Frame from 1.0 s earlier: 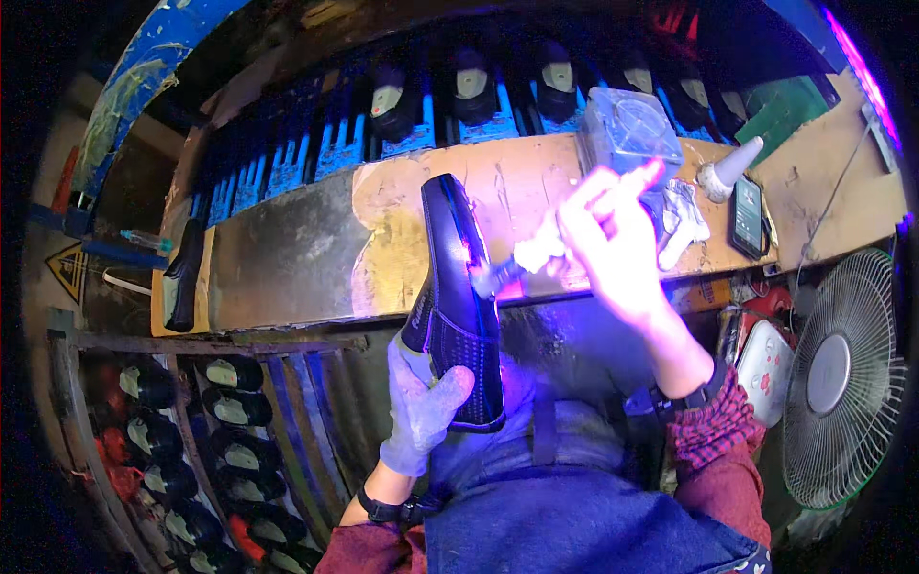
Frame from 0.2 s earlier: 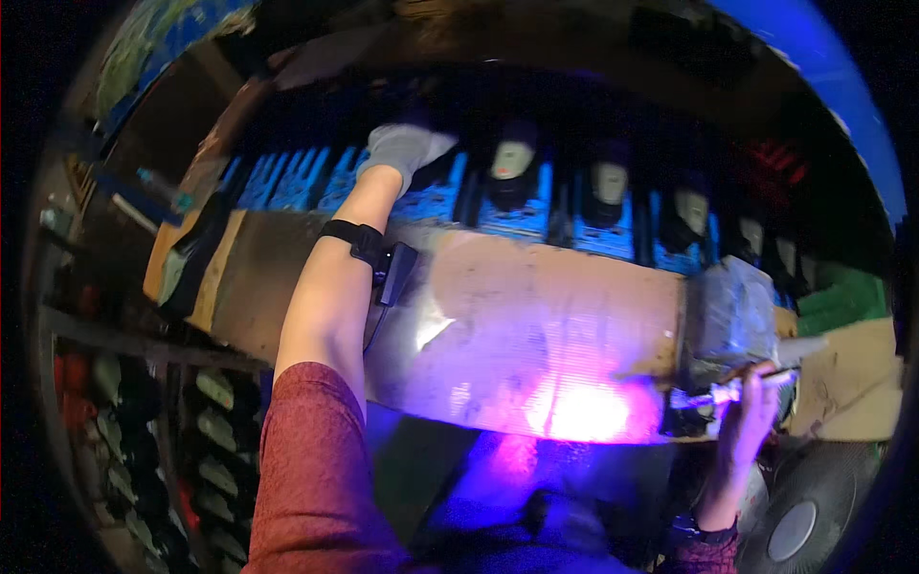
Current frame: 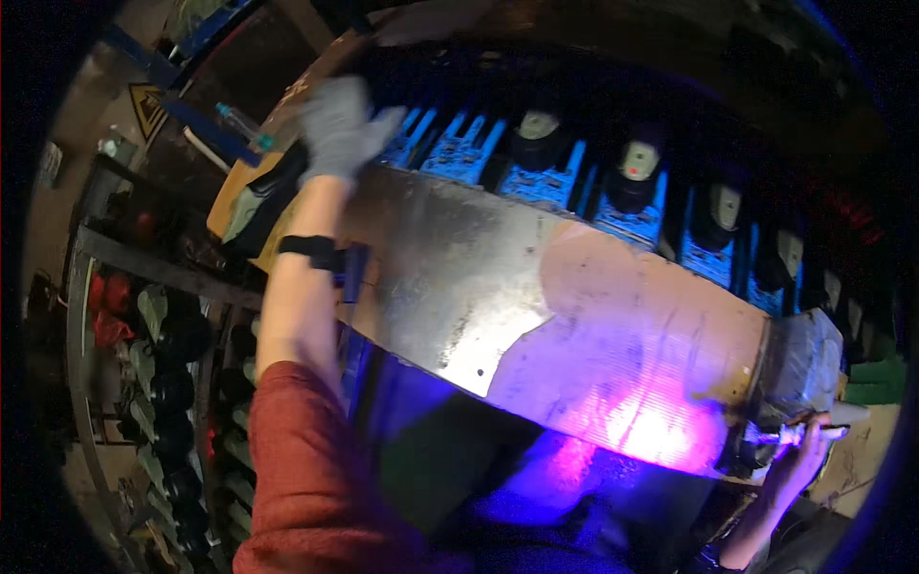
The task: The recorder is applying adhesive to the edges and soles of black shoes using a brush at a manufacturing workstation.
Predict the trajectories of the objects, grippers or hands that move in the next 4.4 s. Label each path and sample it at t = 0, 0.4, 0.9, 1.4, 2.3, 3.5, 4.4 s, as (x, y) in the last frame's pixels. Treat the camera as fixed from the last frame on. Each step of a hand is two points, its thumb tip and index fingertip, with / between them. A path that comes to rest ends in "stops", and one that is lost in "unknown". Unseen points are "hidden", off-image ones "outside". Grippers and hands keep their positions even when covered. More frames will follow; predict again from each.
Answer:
black shoe on a last: (264, 198) (297, 188) (587, 344) (656, 413) (594, 497) (615, 529) (633, 535)
glue brush with taped handle: (794, 435) (789, 441) (786, 450) (794, 449) (704, 370) outside (747, 547)
left hand: (394, 116)/(355, 104) (309, 188)/(271, 194) (521, 357)/(586, 262) (660, 409)/(644, 306) (561, 547)/(584, 497) (596, 494)/(623, 460) (603, 561)/(643, 492)
right hand: (816, 422)/(811, 417) (813, 428)/(805, 428) (780, 443)/(785, 436) (794, 442)/(791, 440) (712, 350)/(707, 363) outside (737, 545)/(750, 538)

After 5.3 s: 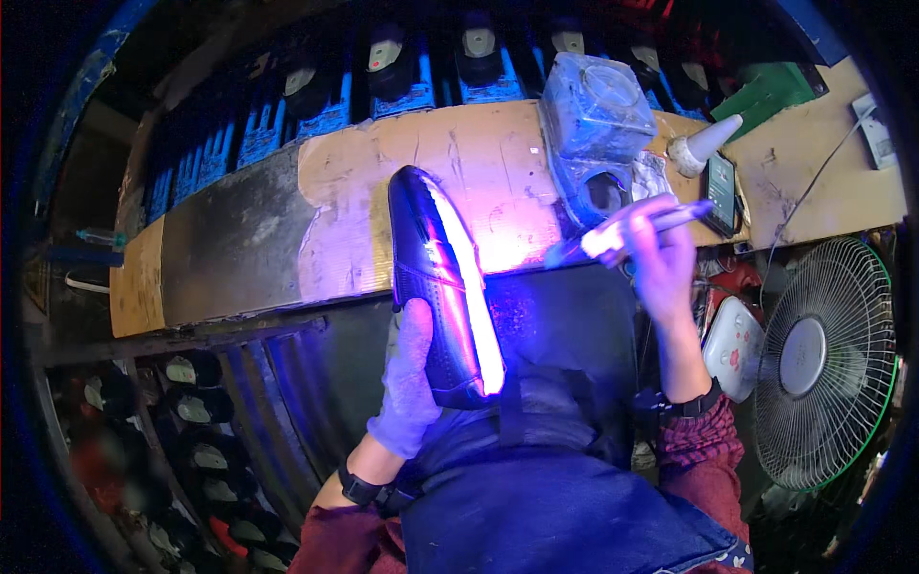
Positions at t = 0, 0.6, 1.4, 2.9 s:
black shoe on a last: (445, 287) (445, 288) hidden (322, 277)
glue brush with taped handle: (625, 234) (498, 216) (447, 407) (536, 272)
left hand: (408, 309)/(449, 290) (409, 308)/(455, 305) (392, 319)/(397, 277) (391, 300)/(364, 249)
right hand: (628, 214)/(624, 220) (472, 213)/(494, 216) (496, 440)/(484, 377) (487, 334)/(464, 269)

